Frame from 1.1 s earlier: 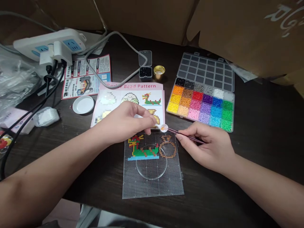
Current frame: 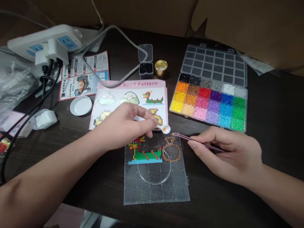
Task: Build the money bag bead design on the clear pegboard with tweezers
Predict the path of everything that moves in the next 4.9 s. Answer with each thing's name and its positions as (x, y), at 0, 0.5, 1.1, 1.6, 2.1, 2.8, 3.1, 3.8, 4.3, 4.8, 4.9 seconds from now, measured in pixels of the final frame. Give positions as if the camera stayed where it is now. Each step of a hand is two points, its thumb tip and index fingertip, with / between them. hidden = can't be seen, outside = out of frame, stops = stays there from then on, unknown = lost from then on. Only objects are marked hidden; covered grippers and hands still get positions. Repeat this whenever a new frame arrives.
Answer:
small white plastic spoon: (159, 127) (157, 125) (146, 111) (147, 109) (148, 109) (149, 110) (149, 109) (162, 140) (166, 143) (166, 145) (166, 145)
pink metal tweezers: (197, 142) (201, 149) (201, 149) (200, 155) (202, 152) (203, 152) (202, 152) (206, 154) (203, 156) stops
left hand: (159, 121)/(152, 132) (156, 120)/(152, 126) (144, 106)/(141, 112) (144, 104)/(143, 111) (144, 106)/(142, 111) (143, 107)/(143, 111) (143, 108)/(142, 112) (161, 133)/(157, 140) (163, 137)/(160, 143) (162, 140)/(162, 145) (162, 140)/(162, 145)
right hand: (192, 143)/(194, 145) (194, 152)/(199, 156) (196, 150)/(202, 156) (197, 157)/(203, 162) (197, 156)/(202, 160) (196, 152)/(202, 159) (197, 154)/(201, 159) (200, 155)/(207, 159) (195, 157)/(200, 161) (194, 157)/(198, 163) (194, 158)/(198, 164)

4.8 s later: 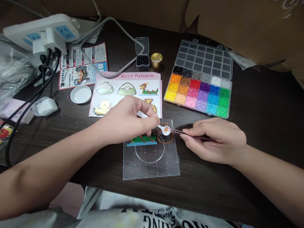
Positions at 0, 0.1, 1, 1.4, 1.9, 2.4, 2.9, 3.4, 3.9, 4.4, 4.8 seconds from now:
small white plastic spoon: (160, 126) (159, 126) (147, 113) (147, 113) (147, 112) (147, 113) (129, 85) (129, 84) (131, 87) (129, 95) (135, 94)
left hand: (156, 122)/(156, 126) (156, 122)/(156, 126) (145, 109)/(141, 115) (146, 108)/(143, 113) (146, 109)/(141, 114) (146, 109)/(142, 114) (125, 84)/(113, 88) (125, 85)/(112, 89) (128, 86)/(119, 90) (126, 91)/(122, 97) (134, 90)/(131, 97)

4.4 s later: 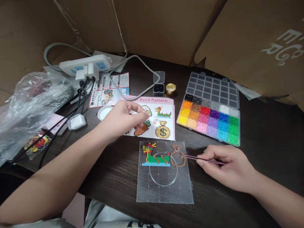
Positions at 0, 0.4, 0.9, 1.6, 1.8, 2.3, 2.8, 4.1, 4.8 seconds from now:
small white plastic spoon: (151, 120) (154, 119) (157, 122) (167, 141) (170, 144) (170, 145) (166, 138) (162, 126) (160, 126)
pink metal tweezers: (203, 160) (202, 160) (203, 159) (198, 153) (198, 155) (197, 157) (200, 157) (205, 163) (206, 161)
left hand: (148, 117)/(145, 122) (155, 116)/(151, 121) (157, 122)/(154, 127) (164, 141)/(163, 143) (169, 143)/(166, 147) (171, 141)/(167, 148) (167, 136)/(162, 140) (163, 123)/(156, 129) (162, 124)/(155, 129)
right hand: (199, 162)/(204, 167) (199, 163)/(202, 165) (199, 163)/(202, 163) (194, 154)/(198, 154) (193, 155)/(196, 155) (191, 156)/(194, 159) (197, 157)/(200, 161) (201, 165)/(205, 170) (202, 163)/(205, 167)

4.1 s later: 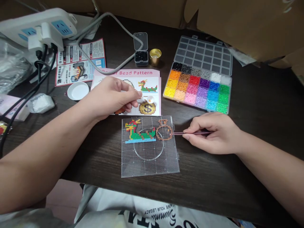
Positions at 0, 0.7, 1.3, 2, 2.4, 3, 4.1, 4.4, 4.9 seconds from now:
small white plastic spoon: (143, 99) (140, 99) (144, 101) (151, 107) (152, 108) (152, 107) (149, 103) stops
pink metal tweezers: (190, 133) (191, 131) (190, 125) (179, 116) (180, 115) (179, 116) (191, 132) stops
left hand: (144, 94)/(137, 103) (143, 96)/(135, 103) (145, 98)/(137, 106) (150, 101)/(142, 113) (152, 101)/(144, 114) (151, 101)/(143, 114) (149, 102)/(138, 109) stops
right hand: (187, 136)/(189, 140) (187, 134)/(190, 137) (186, 129)/(190, 130) (175, 116)/(176, 118) (173, 117)/(175, 118) (174, 117)/(176, 119) (187, 136)/(191, 139) (187, 137)/(191, 139) (186, 138)/(189, 138)

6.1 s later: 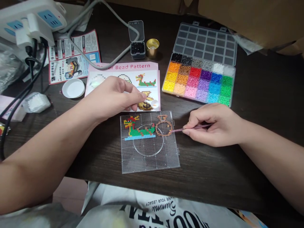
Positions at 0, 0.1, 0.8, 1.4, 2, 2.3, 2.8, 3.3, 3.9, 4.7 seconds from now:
small white plastic spoon: (147, 101) (146, 100) (140, 95) (139, 99) (145, 100) (145, 100) (146, 100) stops
pink metal tweezers: (190, 128) (190, 127) (188, 122) (186, 120) (182, 111) (177, 108) (175, 109) (181, 113) (186, 130) (184, 131)
left hand: (148, 98)/(137, 107) (148, 97)/(136, 107) (142, 92)/(133, 101) (141, 94)/(133, 104) (141, 95)/(136, 108) (144, 95)/(139, 107) (144, 96)/(139, 108) (146, 96)/(138, 108) stops
right hand: (186, 134)/(188, 135) (186, 134)/(188, 135) (184, 127)/(185, 128) (181, 126)/(183, 125) (178, 117)/(180, 115) (172, 114)/(173, 110) (170, 112)/(170, 111) (176, 117)/(179, 118) (181, 135)/(187, 136) (180, 137)/(183, 138)

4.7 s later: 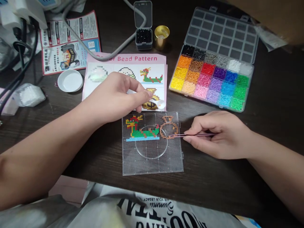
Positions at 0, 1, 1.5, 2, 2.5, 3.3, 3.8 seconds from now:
small white plastic spoon: (153, 101) (151, 99) (153, 103) (154, 105) stops
pink metal tweezers: (192, 135) (197, 123) (188, 115) (185, 115) (186, 116) (187, 116) (194, 133)
left hand: (153, 94)/(141, 107) (151, 92)/(139, 106) (154, 94)/(144, 109) (155, 97)/(146, 111) (153, 99)/(148, 110) (153, 98)/(148, 111) (154, 101)/(146, 110)
right hand: (187, 141)/(190, 142) (190, 126)/(194, 127) (182, 118)/(182, 119) (179, 119)/(179, 118) (179, 118)/(180, 119) (180, 118)/(180, 120) (189, 135)/(193, 138)

